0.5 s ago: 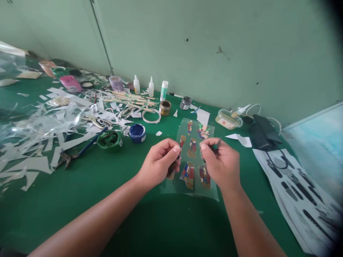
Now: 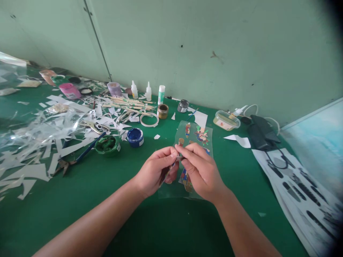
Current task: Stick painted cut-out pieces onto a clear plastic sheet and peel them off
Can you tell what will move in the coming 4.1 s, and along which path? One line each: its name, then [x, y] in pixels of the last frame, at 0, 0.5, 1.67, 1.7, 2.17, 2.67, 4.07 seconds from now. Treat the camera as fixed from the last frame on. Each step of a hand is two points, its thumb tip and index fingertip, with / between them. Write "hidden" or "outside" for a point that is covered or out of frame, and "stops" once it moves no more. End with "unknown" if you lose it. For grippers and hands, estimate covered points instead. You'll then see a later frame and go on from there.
green-handled craft knife: hidden hidden [193, 156] [193, 156] [197, 155] [192, 160] [173, 140]
painted cut-out piece with white back: [168, 172] [168, 176] [174, 168] [173, 169] [176, 172] [171, 166] [167, 165]
left hand: [179, 152]/[174, 162] [181, 159]/[177, 165] [181, 151]/[175, 161] [181, 152]/[175, 162] [187, 158]/[180, 159] [180, 152]/[176, 157] [177, 149]/[173, 154]
right hand: [185, 161]/[175, 145] [183, 165]/[171, 148] [184, 156]/[180, 155] [184, 155]/[180, 157] [186, 153]/[188, 163] [189, 150]/[185, 136] [180, 151]/[178, 146]

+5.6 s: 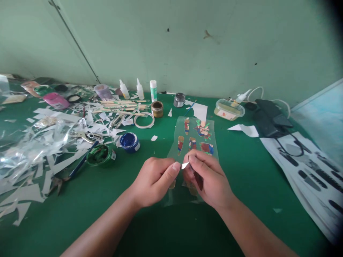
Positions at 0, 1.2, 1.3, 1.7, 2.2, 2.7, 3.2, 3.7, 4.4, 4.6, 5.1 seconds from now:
green-handled craft knife: [182, 166] [165, 150] [158, 145] [181, 171] [181, 170] [182, 168] [182, 166] [176, 167] [182, 172] [182, 170] [180, 164]
painted cut-out piece with white back: [195, 177] [193, 183] [195, 183] [193, 182] [192, 182] [192, 182] [193, 182] [193, 187] stops
left hand: [179, 163]/[171, 186] [162, 152]/[156, 172] [154, 147]/[149, 167] [179, 169]/[177, 191] [178, 167]/[179, 187] [180, 167]/[183, 185] [179, 165]/[184, 184] [173, 162]/[178, 188] [179, 169]/[183, 191] [180, 168]/[188, 187] [176, 162]/[182, 186]
right hand: [189, 155]/[187, 170] [186, 161]/[188, 178] [186, 161]/[188, 178] [186, 163]/[186, 178] [186, 162]/[184, 178] [187, 161]/[186, 176] [187, 162]/[187, 178] [187, 165]/[188, 184] [187, 165]/[190, 185] [188, 164]/[189, 182] [185, 167]/[187, 186]

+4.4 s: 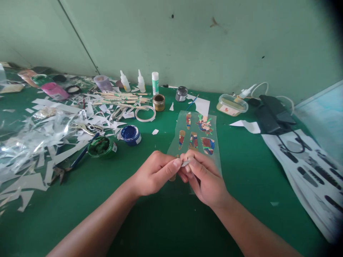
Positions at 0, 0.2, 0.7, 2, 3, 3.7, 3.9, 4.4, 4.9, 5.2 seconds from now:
green-handled craft knife: [184, 164] [184, 162] [182, 156] [154, 145] [158, 150] [158, 153] [148, 146] [158, 163] [195, 135] [217, 130]
painted cut-out piece with white back: [196, 177] [196, 176] [195, 178] [190, 165] [178, 179] [176, 186] [178, 165] [156, 131] [176, 141] [193, 149]
left hand: [182, 161]/[185, 182] [182, 160]/[190, 179] [179, 154]/[183, 178] [173, 145]/[169, 152] [180, 159]/[175, 164] [179, 162]/[173, 164] [168, 145]/[163, 151] [137, 122]/[137, 133] [161, 136]/[161, 141] [169, 141]/[178, 162]
right hand: [190, 157]/[192, 176] [191, 156]/[192, 174] [188, 159]/[189, 177] [181, 160]/[182, 167] [182, 159]/[177, 160] [186, 156]/[183, 160] [166, 167]/[171, 166] [168, 176]/[167, 158] [186, 148]/[188, 137] [195, 153]/[199, 150]

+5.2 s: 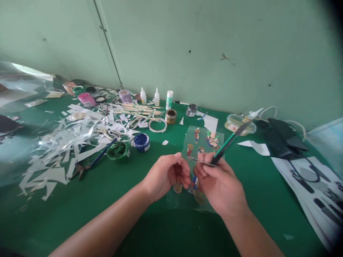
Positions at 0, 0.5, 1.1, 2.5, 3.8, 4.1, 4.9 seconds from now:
green-handled craft knife: [225, 148] [212, 149] [198, 164] [208, 162] [191, 168] [193, 170] [193, 171]
painted cut-out piece with white back: [203, 162] [195, 152] [190, 145] [189, 153] [182, 149] [183, 149] [185, 149]
left hand: [181, 153]/[188, 173] [190, 165]/[188, 175] [185, 157]/[181, 166] [196, 168]/[190, 182] [187, 163]/[181, 176] stops
right hand: [204, 166]/[208, 164] [213, 153]/[202, 152] [196, 168]/[189, 159] [201, 162]/[193, 166] [193, 172]/[183, 165] [194, 174]/[184, 166] [195, 176]/[184, 168]

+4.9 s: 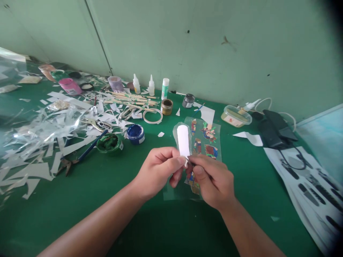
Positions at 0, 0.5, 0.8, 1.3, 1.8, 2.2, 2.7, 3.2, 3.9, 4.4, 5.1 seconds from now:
green-handled craft knife: [191, 163] [192, 164] [191, 164] [192, 164] [192, 164] [192, 165] [192, 165] [192, 166] [208, 160] [209, 153] [265, 190]
painted cut-out piece with white back: [183, 141] [185, 142] [184, 142] [186, 143] [184, 142] [185, 142] [187, 144] [184, 142] [183, 141] [176, 133] [179, 134]
left hand: [186, 157]/[180, 170] [186, 157]/[179, 171] [187, 157]/[178, 171] [187, 158]/[181, 172] [187, 158]/[178, 173] [188, 159]/[181, 173] [188, 160]/[183, 174] [186, 157]/[178, 171] [187, 159]/[179, 174] [175, 147]/[169, 157] [178, 149]/[175, 157]
right hand: [193, 168]/[182, 160] [194, 169]/[183, 159] [194, 169]/[182, 159] [194, 169]/[182, 161] [194, 169]/[184, 159] [193, 169]/[183, 161] [194, 169]/[183, 162] [194, 170]/[183, 162] [191, 158]/[188, 161] [201, 150]/[200, 153] [267, 196]/[266, 178]

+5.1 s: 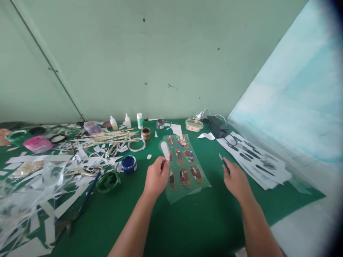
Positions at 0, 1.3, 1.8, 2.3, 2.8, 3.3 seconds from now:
painted cut-out piece with white back: [165, 151] outside hidden hidden hidden hidden

